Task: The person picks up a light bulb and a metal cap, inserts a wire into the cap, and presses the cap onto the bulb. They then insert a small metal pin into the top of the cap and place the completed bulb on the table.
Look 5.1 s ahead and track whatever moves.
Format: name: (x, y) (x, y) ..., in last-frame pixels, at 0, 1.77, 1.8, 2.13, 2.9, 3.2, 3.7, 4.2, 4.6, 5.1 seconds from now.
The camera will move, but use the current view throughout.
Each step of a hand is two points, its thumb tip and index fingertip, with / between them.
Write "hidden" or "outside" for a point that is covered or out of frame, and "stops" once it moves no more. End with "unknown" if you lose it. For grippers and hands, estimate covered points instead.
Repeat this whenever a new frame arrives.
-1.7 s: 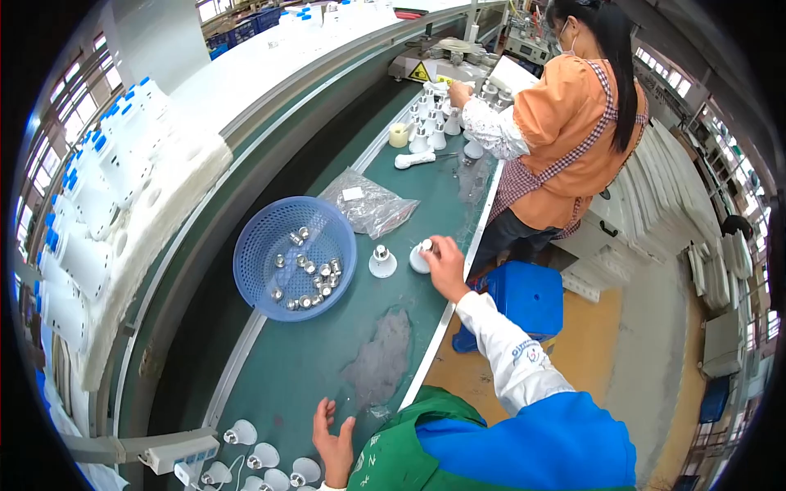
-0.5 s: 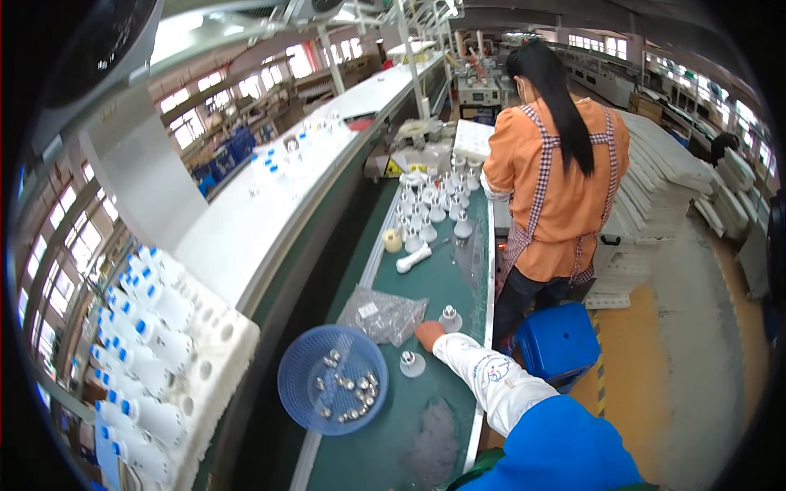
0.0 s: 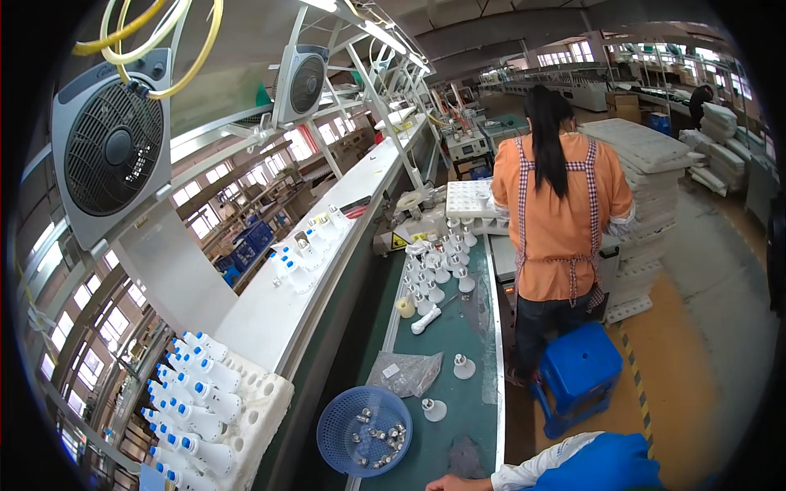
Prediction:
right hand: outside outside outside (461, 490)/(454, 490) outside outside outside outside outside outside

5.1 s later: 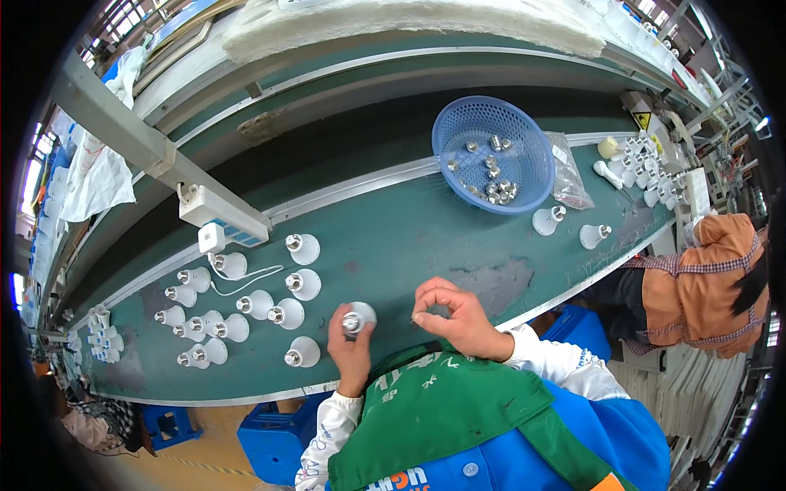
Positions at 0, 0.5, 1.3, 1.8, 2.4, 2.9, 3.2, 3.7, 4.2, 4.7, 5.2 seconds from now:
white bulb with metal cap: (356, 320) (408, 329) (409, 331) (409, 332) (408, 322) (410, 322) (411, 321) (414, 322) (422, 327) stops
small thin metal pin: (413, 320) (423, 327) (426, 333) (429, 332) (437, 325) (440, 324) (440, 322) (438, 319) hidden hidden hidden
left hand: (370, 324)/(349, 308) (422, 338)/(409, 313) (423, 339)/(410, 314) (417, 338)/(409, 315) (410, 331)/(410, 307) (410, 329)/(413, 308) (415, 328)/(415, 307) (429, 330)/(417, 306) (438, 338)/(425, 309) (447, 343)/(433, 312) (444, 340)/(431, 312)
right hand: (417, 320)/(418, 317) (427, 330)/(429, 322) (431, 336)/(437, 326) (437, 334)/(442, 329) (446, 326)/(452, 323) (447, 329)/(451, 320) (447, 327)/(453, 320) (447, 320)/(444, 318) (438, 313)/(433, 311) (438, 317)/(441, 317) (439, 312)/(438, 318)

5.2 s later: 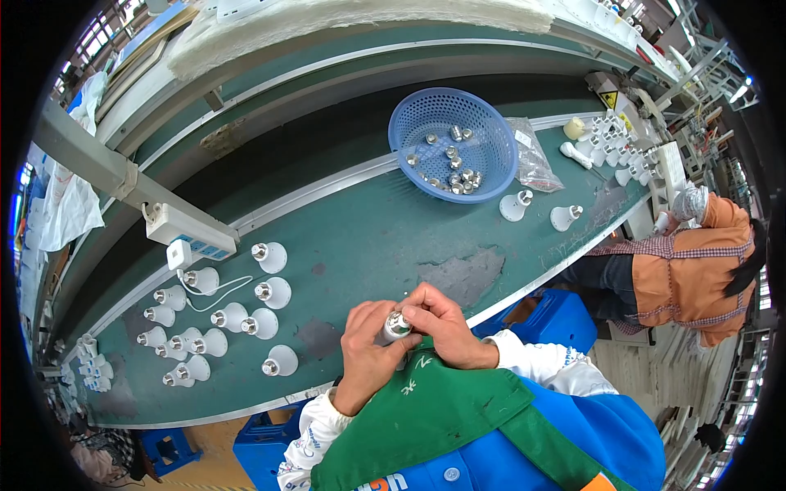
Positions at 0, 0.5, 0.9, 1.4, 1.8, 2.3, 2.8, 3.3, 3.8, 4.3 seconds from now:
white bulb with metal cap: (394, 327) (395, 325) (399, 321) (396, 309) (485, 248) (550, 225) stops
left hand: (415, 337)/(398, 310) (413, 335)/(397, 308) (412, 329)/(395, 304) (404, 319)/(393, 293) (418, 312)/(409, 273) (368, 322)/(362, 296) (365, 322)/(361, 301) (363, 324)/(357, 303) (368, 324)/(366, 304) (401, 286)/(401, 279)
right hand: (405, 309)/(405, 314) (413, 302)/(404, 310) (417, 301)/(405, 307) (407, 307)/(400, 290) (481, 257)/(492, 243) (547, 224)/(556, 220) (531, 188)/(530, 184) (530, 184)/(530, 184) (542, 179)/(541, 180) (418, 274)/(416, 280)

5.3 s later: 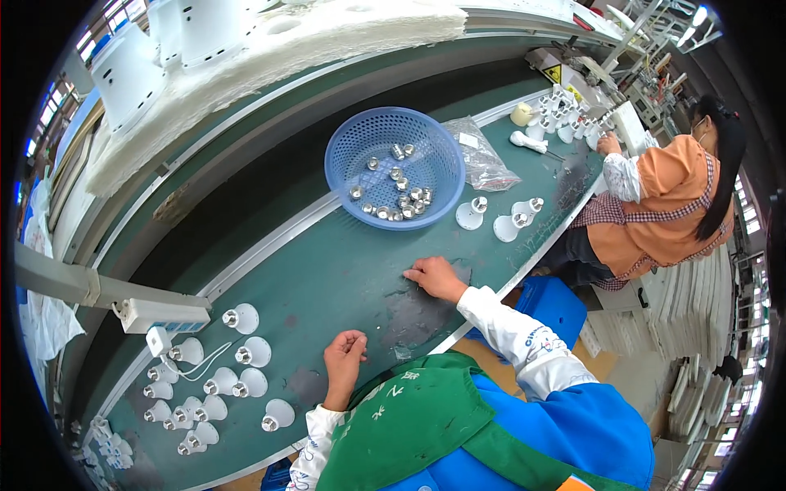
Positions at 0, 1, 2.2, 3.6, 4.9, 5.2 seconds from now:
small thin metal pin: hidden hidden hidden hidden (402, 326) (389, 356)
left hand: (362, 338)/(363, 335) (343, 350)/(344, 348) (355, 353)/(354, 349) (394, 279)/(397, 281) (374, 355)/(377, 355) (375, 361)/(378, 355)
right hand: (407, 273)/(415, 277) (487, 181)/(492, 179) (422, 272)/(419, 270) (413, 283)/(409, 270) (412, 326)/(412, 326) (402, 350)/(402, 349)

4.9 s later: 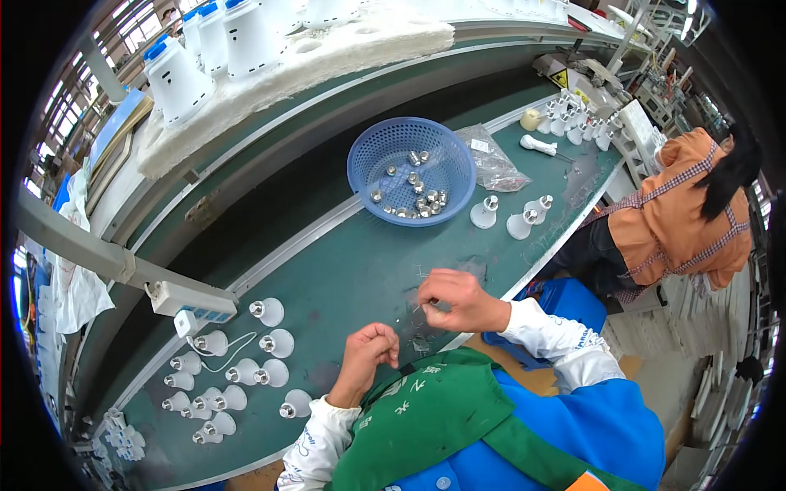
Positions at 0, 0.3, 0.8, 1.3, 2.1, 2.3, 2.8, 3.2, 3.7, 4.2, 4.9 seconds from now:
white bulb with metal cap: (278, 342) (278, 342) (278, 342) (278, 342) (278, 342) (278, 342) (278, 342) (278, 342) (278, 342) (307, 330) (357, 337)
small thin metal pin: (418, 308) (403, 335) (389, 343) (384, 340) (381, 351) (380, 353) (379, 349) (369, 344) (354, 321) (352, 322) (366, 326)
left hand: (392, 340)/(395, 341) (391, 343)/(395, 338) (387, 350)/(387, 348) (381, 347)/(378, 344) (374, 355)/(383, 356) (374, 356)/(384, 356) (370, 348)/(383, 352) (361, 345)/(372, 348) (301, 349)/(269, 354) (313, 333)/(292, 327) (373, 347)/(349, 325)
right hand: (426, 309)/(426, 307) (416, 330)/(416, 327) (399, 342)/(393, 337) (392, 339)/(386, 335) (384, 349)/(380, 348) (386, 352)/(381, 350) (386, 347)/(382, 345) (374, 344)/(372, 339) (353, 319)/(355, 322) (353, 323)/(355, 323) (368, 326)/(369, 323)

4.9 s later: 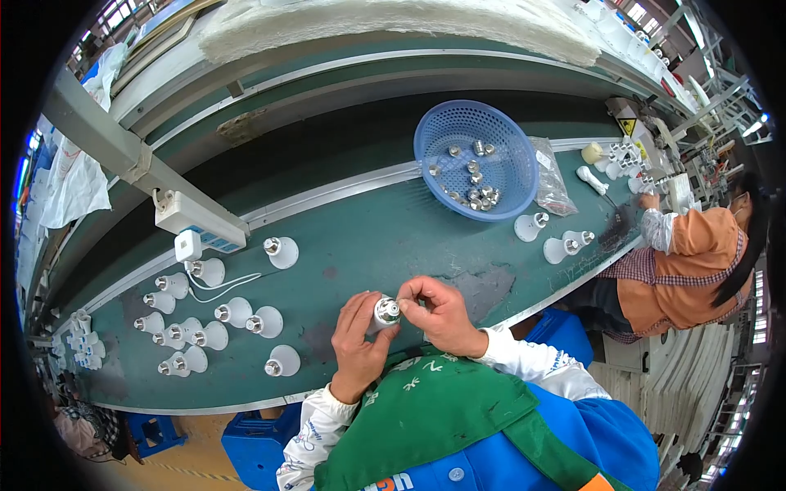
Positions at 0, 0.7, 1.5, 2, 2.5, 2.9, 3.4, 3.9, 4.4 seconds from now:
white bulb with metal cap: (383, 313) (389, 312) (399, 311) (406, 316) (412, 324) (412, 319) (411, 313) (419, 300) (504, 245)
small thin metal pin: (398, 304) (410, 308) (416, 304) hidden hidden hidden hidden hidden hidden
left hand: (393, 326)/(377, 297) (389, 327)/(379, 298) (402, 326)/(390, 298) (410, 332)/(397, 300) (418, 338)/(406, 305) (416, 333)/(403, 301) (414, 326)/(401, 295) (408, 313)/(412, 289) (388, 323)/(381, 293)
right hand: (400, 305)/(401, 302) (420, 309)/(420, 305) (427, 305)/(421, 298) (424, 317)/(418, 295) (425, 320)/(421, 303) (426, 318)/(420, 300) (426, 319)/(421, 293) (428, 323)/(430, 295) (499, 253)/(509, 240)

